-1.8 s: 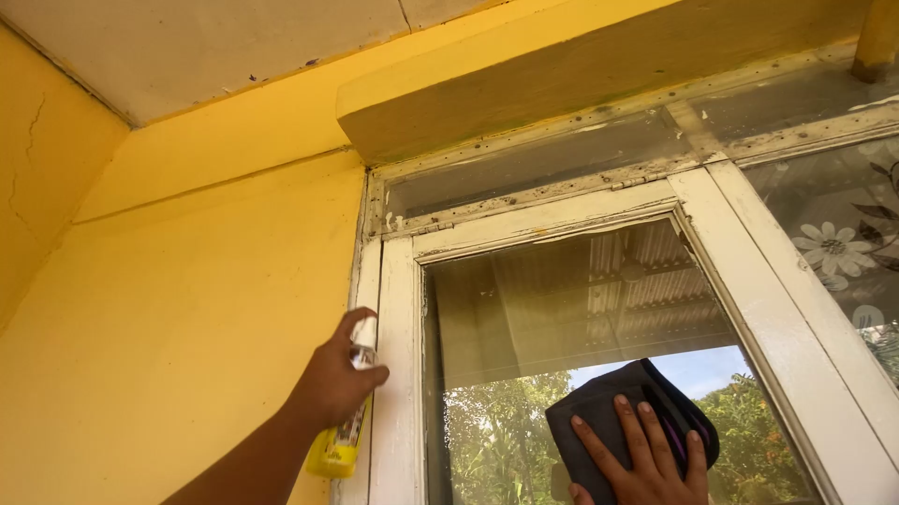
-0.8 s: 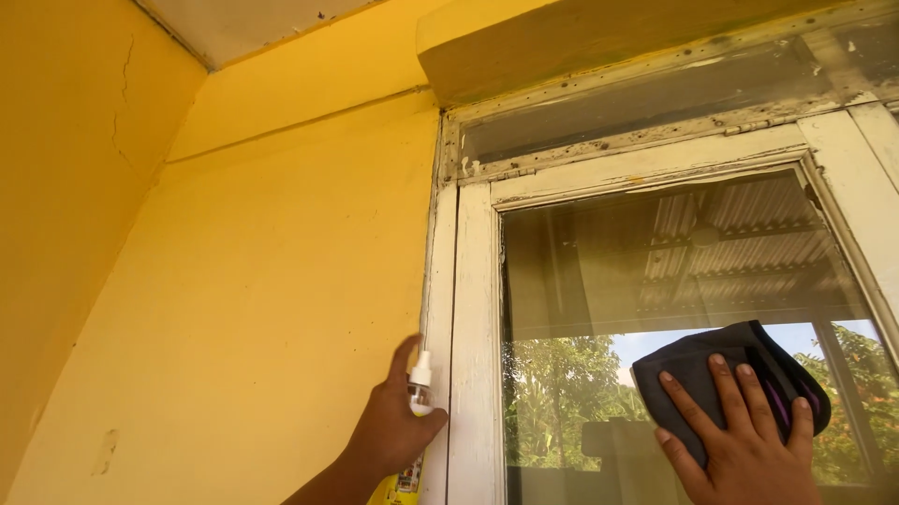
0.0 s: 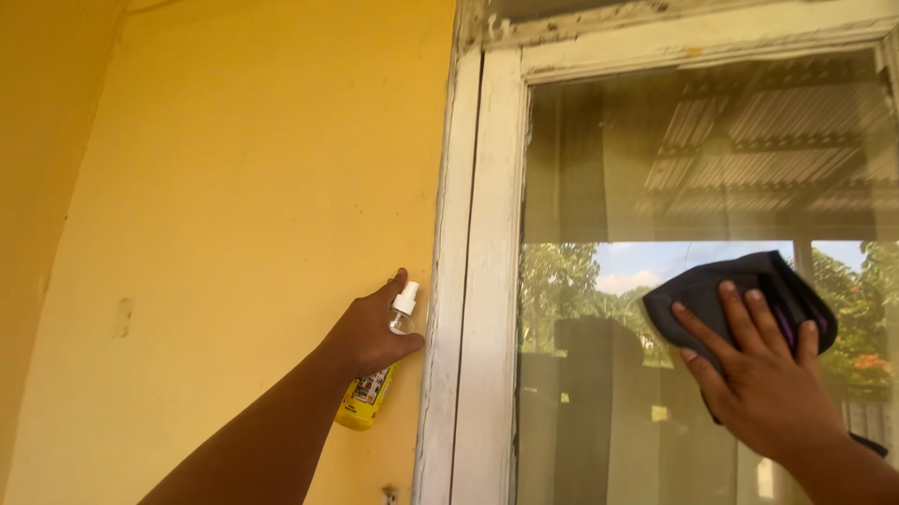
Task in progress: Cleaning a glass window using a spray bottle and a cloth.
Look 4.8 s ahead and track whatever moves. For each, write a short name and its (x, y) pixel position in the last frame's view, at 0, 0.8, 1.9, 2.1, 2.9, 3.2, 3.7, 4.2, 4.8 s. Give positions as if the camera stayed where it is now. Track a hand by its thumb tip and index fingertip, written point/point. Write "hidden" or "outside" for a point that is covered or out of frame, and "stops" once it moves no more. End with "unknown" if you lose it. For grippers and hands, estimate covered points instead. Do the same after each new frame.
yellow spray bottle: (377, 365) (366, 405) (422, 327) (402, 294) (403, 291) (401, 290) (404, 292) stops
dark grey cleaning cloth: (739, 323) (530, 267) (504, 158) (497, 188) (490, 199) (487, 168) (499, 151) (492, 143) (486, 211)
left hand: (419, 344)/(397, 273) (408, 377)/(392, 322) (444, 318)/(440, 243) (431, 275)/(411, 208) (420, 254)/(410, 208) (421, 254)/(402, 202) (421, 252)/(421, 217) (425, 251)/(401, 199) (422, 257)/(423, 222)
right hand: (690, 358)/(679, 301) (496, 306)/(488, 262) (474, 174)/(475, 149) (467, 207)/(467, 172) (464, 224)/(451, 186) (453, 187)/(455, 146) (468, 163)/(476, 122) (462, 156)/(472, 109) (456, 229)/(463, 182)

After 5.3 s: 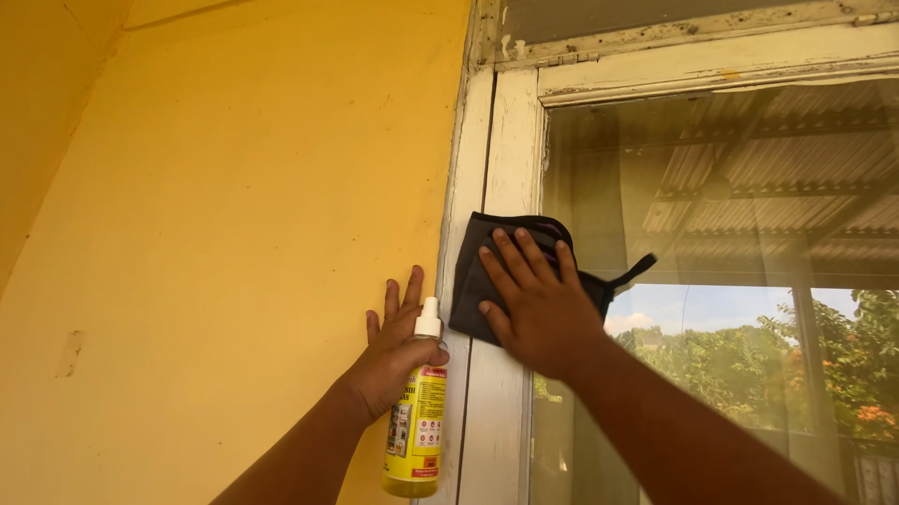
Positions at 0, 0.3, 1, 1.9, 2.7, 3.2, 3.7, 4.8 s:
yellow spray bottle: (417, 404) (421, 402) (427, 403) (423, 415) (423, 420) (422, 468) (423, 472) (422, 427)
dark grey cleaning cloth: (523, 283) (528, 360) (542, 344) (526, 436) (537, 371) (555, 414) (534, 433) (515, 299)
left hand: (445, 353)/(447, 334) (449, 361)/(455, 315) (453, 364)/(458, 332) (453, 374)/(459, 321) (454, 383)/(462, 336) (452, 429)/(458, 372) (451, 430)/(456, 361) (446, 393)/(446, 356)
right hand: (485, 312)/(488, 253) (499, 405)/(483, 335) (503, 378)/(500, 308) (489, 494)/(466, 410) (496, 406)/(498, 336) (518, 459)/(505, 383) (508, 491)/(482, 412) (477, 332)/(472, 274)

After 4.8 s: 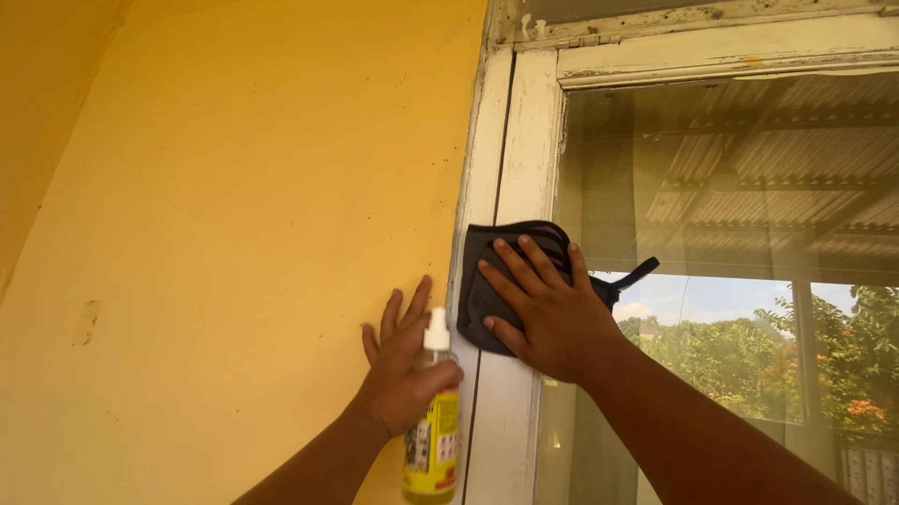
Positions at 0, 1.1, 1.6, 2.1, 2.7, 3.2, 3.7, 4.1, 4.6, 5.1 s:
yellow spray bottle: (433, 412) (455, 356) (440, 420) (453, 426) (463, 306) (463, 298) (457, 325) (446, 372) (444, 405) (446, 414)
dark grey cleaning cloth: (528, 289) (524, 184) (525, 301) (537, 316) (533, 221) (523, 125) (527, 201) (529, 301) (532, 335) (538, 400)
left hand: (458, 380)/(457, 344) (483, 312)/(483, 290) (464, 371)/(477, 325) (479, 387)/(480, 314) (490, 273)/(488, 207) (481, 270)/(480, 247) (480, 278)/(466, 220) (476, 330)/(475, 298) (476, 363)/(478, 309) (475, 371)/(483, 321)
right hand: (490, 321)/(486, 263) (483, 211)/(496, 160) (481, 331)/(487, 272) (491, 351)/(495, 286) (490, 245)/(495, 185) (486, 146)/(496, 95) (485, 225)/(496, 171) (482, 331)/(488, 271) (484, 367)/(488, 303) (490, 444)/(487, 371)

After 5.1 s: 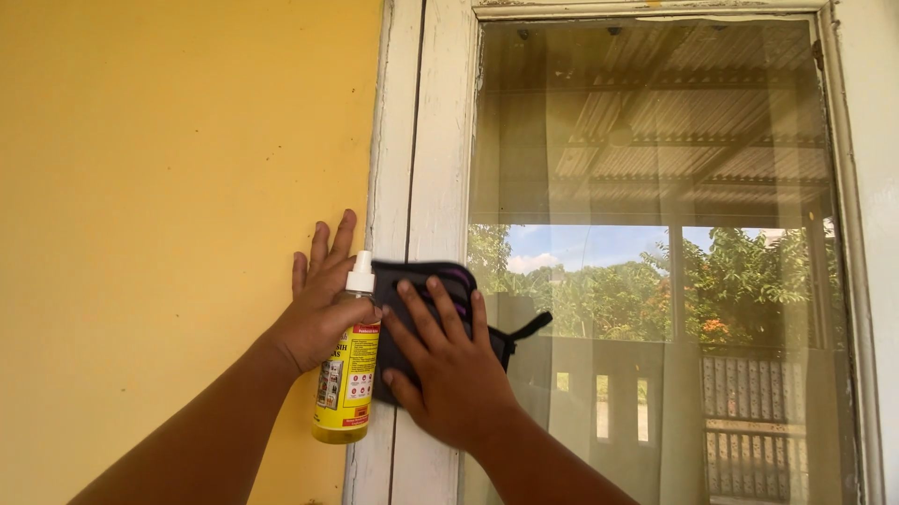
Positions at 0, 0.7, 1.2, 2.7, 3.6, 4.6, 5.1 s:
dark grey cleaning cloth: (435, 334) (432, 370) (430, 342) (432, 383) (460, 323) (443, 362) (446, 371)
left hand: (377, 312)/(388, 265) (375, 318)/(385, 270) (374, 318)/(384, 270) (374, 323)/(371, 259) (375, 330)/(380, 274) stops
right hand: (390, 376)/(388, 310) (391, 422)/(380, 352) (382, 385)/(383, 318) (379, 443)/(376, 363) (431, 377)/(414, 306) (406, 421)/(391, 345) (408, 428)/(391, 352)

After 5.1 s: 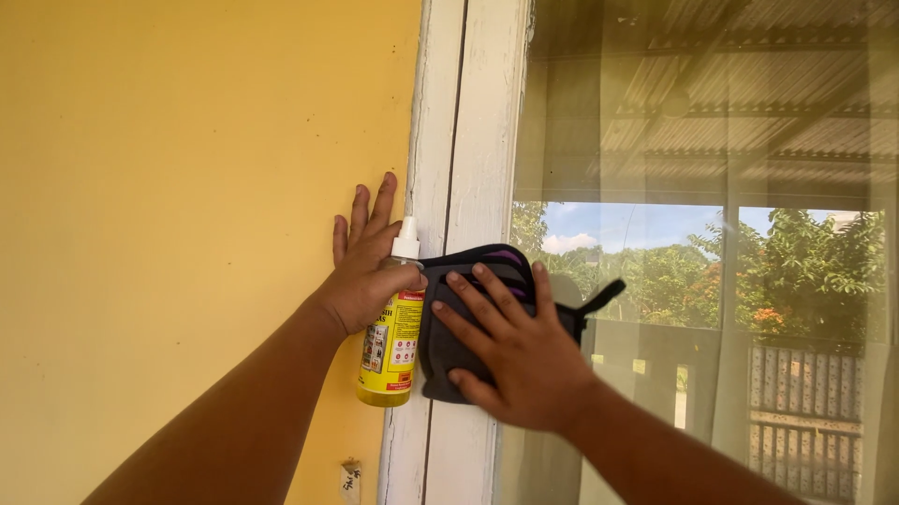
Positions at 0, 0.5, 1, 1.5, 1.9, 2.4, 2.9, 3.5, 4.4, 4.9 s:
yellow spray bottle: (393, 317) (394, 318) (394, 317) (392, 320) (400, 320) (397, 276) (397, 266) (393, 269) (408, 263) (407, 277)
dark grey cleaning cloth: (494, 325) (499, 329) (495, 285) (501, 243) (511, 234) (490, 236) (494, 213) (482, 173) (517, 76) (496, 164)
left hand: (424, 283)/(430, 228) (424, 286)/(432, 229) (424, 282)/(422, 216) (421, 283)/(429, 220) (425, 283)/(424, 234) (426, 234)/(425, 180) (428, 229)/(437, 185) (428, 225)/(438, 186) (431, 246)/(439, 221) (438, 247)/(452, 199)
right hand: (455, 377)/(440, 303) (468, 385)/(445, 315) (470, 338)/(446, 273) (462, 282)/(460, 215) (469, 269)/(470, 201) (451, 278)/(442, 207) (448, 253)/(447, 180) (439, 209)/(443, 138) (473, 99)/(491, 32) (450, 194)/(457, 127)

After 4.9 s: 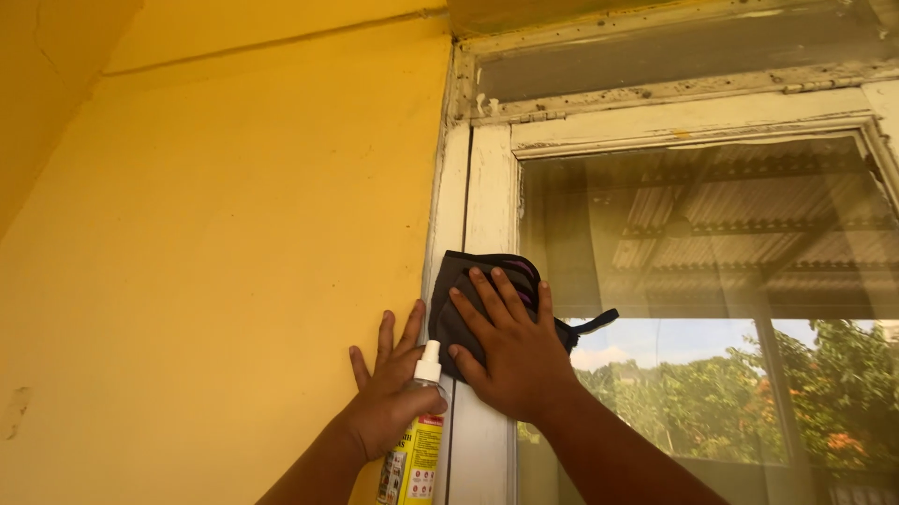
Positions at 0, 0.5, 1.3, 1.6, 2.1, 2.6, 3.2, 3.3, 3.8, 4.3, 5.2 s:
yellow spray bottle: (416, 443) (416, 496) outside outside outside outside outside outside outside outside outside
dark grey cleaning cloth: (497, 320) (519, 404) outside outside (550, 470) outside outside outside outside outside outside
left hand: (446, 408)/(458, 353) (442, 450)/(456, 392) (445, 487)/(455, 423) (443, 491)/(455, 416) (446, 501)/(453, 441) outside/(454, 444) outside/(430, 497) outside outside outside outside
right hand: (456, 351)/(458, 289) (478, 447)/(477, 376) outside outside/(462, 497) outside/(499, 441) outside outside outside outside outside outside

